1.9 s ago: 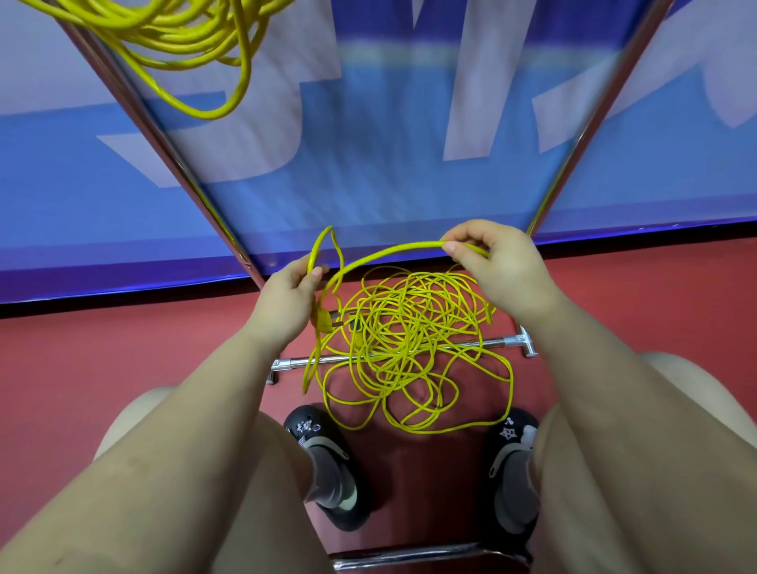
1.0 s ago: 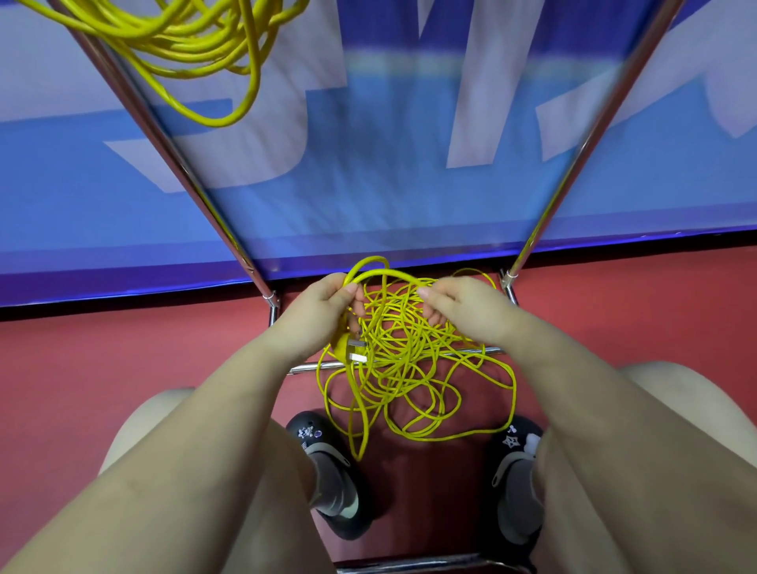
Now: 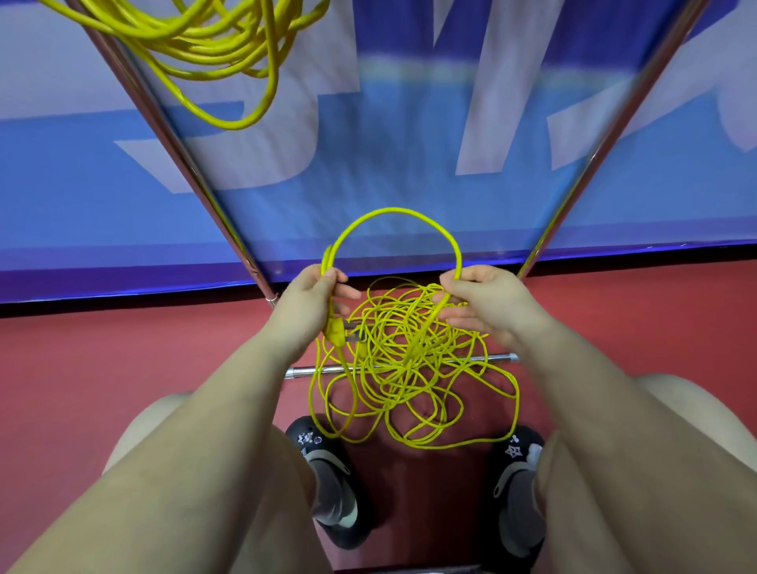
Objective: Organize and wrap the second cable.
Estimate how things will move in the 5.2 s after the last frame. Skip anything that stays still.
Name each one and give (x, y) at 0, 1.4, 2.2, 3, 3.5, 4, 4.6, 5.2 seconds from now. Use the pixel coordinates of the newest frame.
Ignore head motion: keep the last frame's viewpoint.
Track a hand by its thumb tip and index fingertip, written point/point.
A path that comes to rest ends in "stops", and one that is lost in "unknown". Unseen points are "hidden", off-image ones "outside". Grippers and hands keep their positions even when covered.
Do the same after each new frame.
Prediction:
left hand: (332, 268)/(344, 280) (342, 271)/(357, 265) (297, 276)/(306, 281) (374, 299)/(382, 312) (330, 280)/(344, 294) (376, 291)/(394, 299) (336, 263)/(349, 272) (341, 278)/(360, 276)
right hand: (439, 276)/(442, 280) (418, 361)/(409, 340) (466, 275)/(464, 272) (416, 274)/(430, 269) (455, 281)/(452, 273) (426, 291)/(423, 283) (452, 312)/(464, 314) (451, 260)/(455, 255)

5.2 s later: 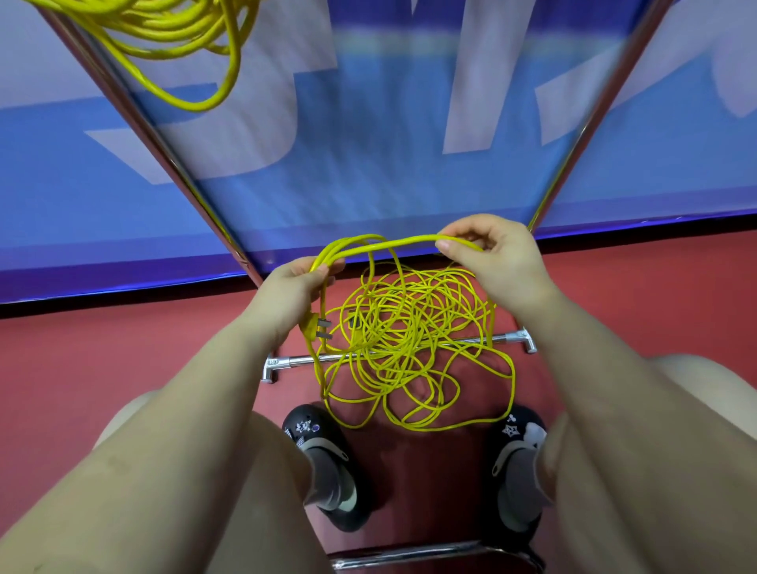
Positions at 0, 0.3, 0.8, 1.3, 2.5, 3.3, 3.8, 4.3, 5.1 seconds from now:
yellow extension cable: (397, 325) (399, 324) (399, 330) (399, 332) (397, 325) (390, 323) (383, 329) (395, 326) (391, 334)
left hand: (326, 265)/(346, 261) (332, 270)/(348, 269) (368, 271)/(385, 279) (379, 280)/(379, 299) (356, 278)/(376, 283) (281, 238)/(288, 248) (267, 250)/(279, 259) (371, 269)/(379, 277) (362, 257)/(371, 266)
right hand: (437, 242)/(440, 236) (429, 245)/(431, 236) (393, 273)/(407, 256) (386, 280)/(409, 267) (418, 257)/(418, 254) (484, 312)/(475, 314) (436, 258)/(440, 259) (427, 226)/(435, 230) (391, 249)/(387, 265)

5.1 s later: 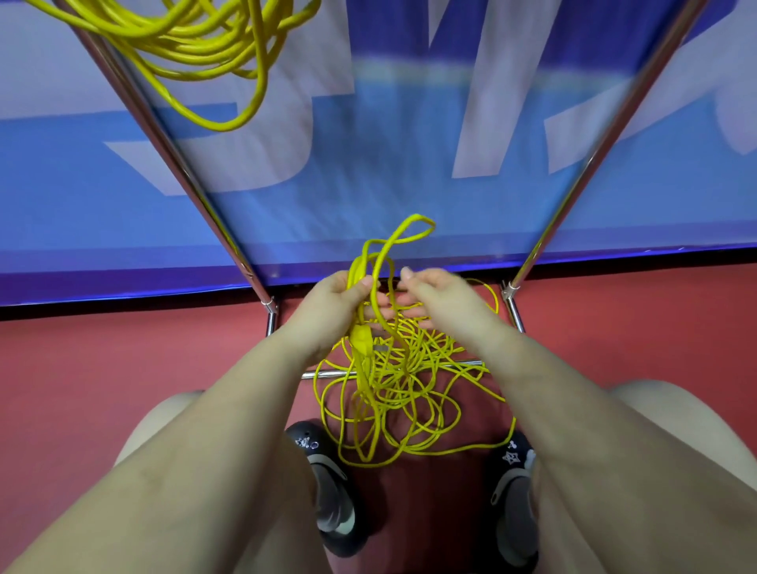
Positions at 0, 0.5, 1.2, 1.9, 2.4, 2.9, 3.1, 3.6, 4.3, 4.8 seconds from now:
left hand: (371, 277)/(379, 286) (306, 262)/(319, 271) (338, 283)/(351, 287) (339, 267)/(352, 281) (341, 274)/(356, 283) (323, 264)/(340, 271) (329, 268)/(347, 269) (379, 284)/(395, 294) (328, 265)/(344, 274) (344, 270)/(362, 279)
right hand: (400, 270)/(395, 286) (405, 319)/(416, 308) (412, 311)/(415, 318) (438, 306)/(457, 325) (428, 300)/(442, 259) (458, 271)/(454, 278) (457, 247)/(449, 251) (411, 274)/(411, 275) (462, 259)/(460, 257) (424, 271)/(424, 271)

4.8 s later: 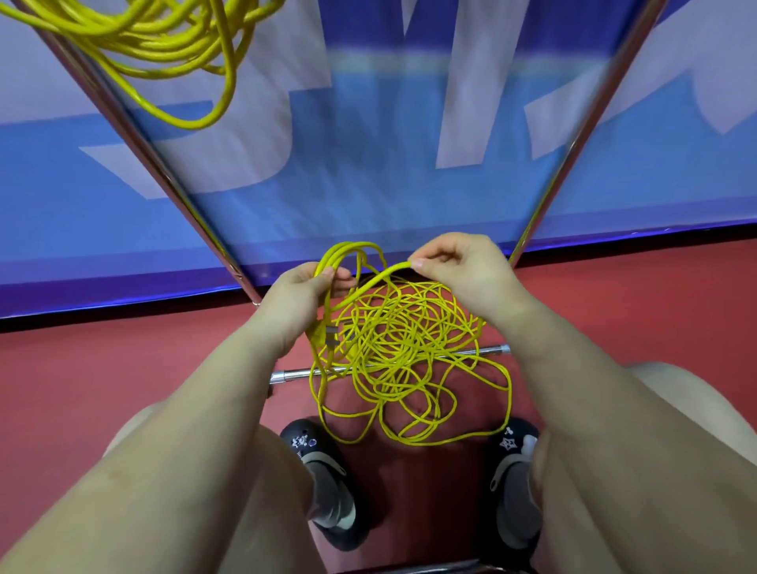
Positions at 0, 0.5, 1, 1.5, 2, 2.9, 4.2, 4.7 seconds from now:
yellow extension cable: (394, 338) (388, 341) (385, 342) (388, 343) (386, 340) (389, 341) (385, 344) (403, 356)
left hand: (330, 266)/(348, 274) (328, 256)/(343, 267) (322, 274)/(339, 286) (359, 278)/(373, 288) (324, 256)/(335, 266) (336, 274)/(351, 286) (303, 201)/(316, 215) (273, 121)/(291, 126)
right hand: (409, 263)/(410, 263) (394, 306)/(412, 318) (422, 248)/(426, 240) (385, 287)/(387, 279) (399, 306)/(424, 318) (414, 267)/(416, 266) (425, 294)/(432, 297) (459, 260)/(463, 257)

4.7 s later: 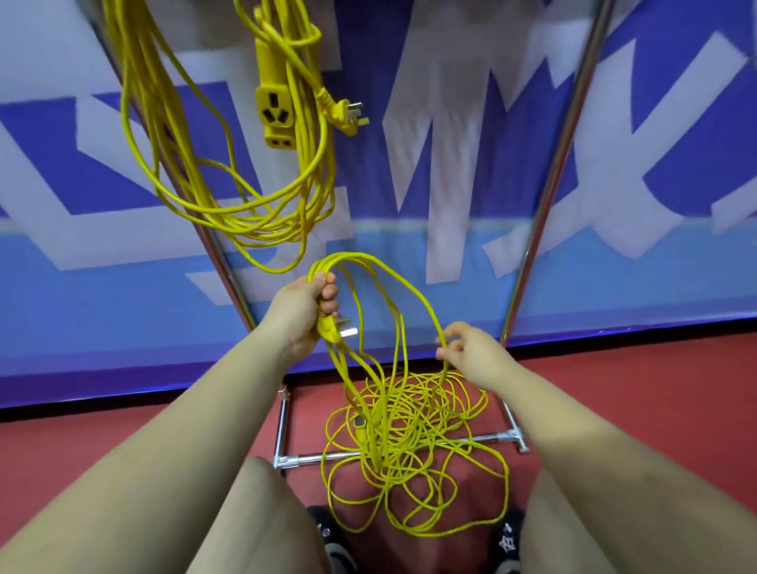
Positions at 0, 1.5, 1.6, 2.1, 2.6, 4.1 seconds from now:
yellow extension cable: (396, 414) (382, 404) (383, 402) (385, 395) (377, 400) (384, 401)
left hand: (323, 273)/(334, 277) (332, 343)/(340, 354) (342, 344)/(349, 350) (373, 352)/(379, 353) (321, 334)/(327, 335) (349, 339)/(356, 343)
right hand: (435, 350)/(438, 348) (429, 353)/(420, 347) (413, 359)/(406, 351) (386, 336)/(392, 327) (424, 383)/(423, 377) (389, 370)/(406, 375)

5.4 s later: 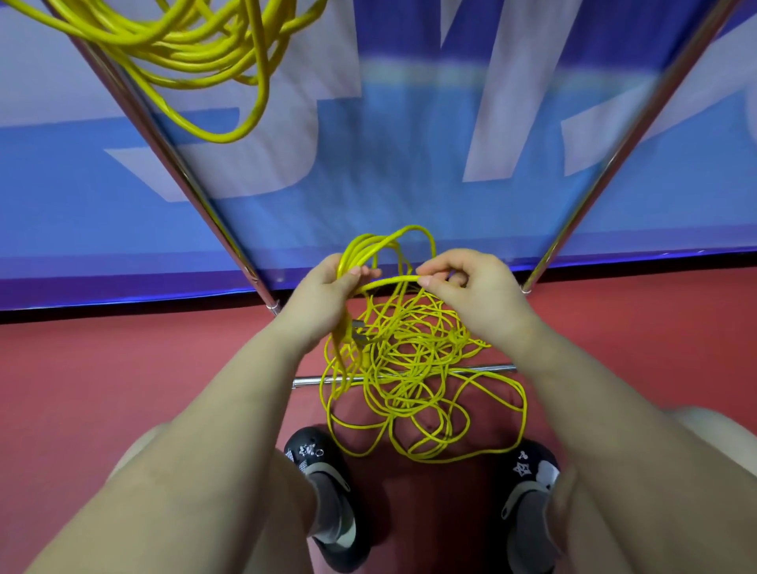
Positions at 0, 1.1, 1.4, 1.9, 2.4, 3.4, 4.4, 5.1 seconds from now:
left hand: (356, 266)/(367, 271) (331, 261)/(344, 266) (376, 266)/(389, 270) (366, 251)/(381, 254) (309, 233)/(319, 234) (370, 285)/(378, 290) (298, 256)/(302, 273) (311, 264)/(314, 283)
right hand: (422, 276)/(419, 271) (462, 250)/(456, 261) (427, 263)/(424, 278) (410, 303)/(420, 323) (462, 291)/(465, 292) (473, 255)/(471, 268) (462, 263)/(455, 286) (471, 263)/(463, 286)

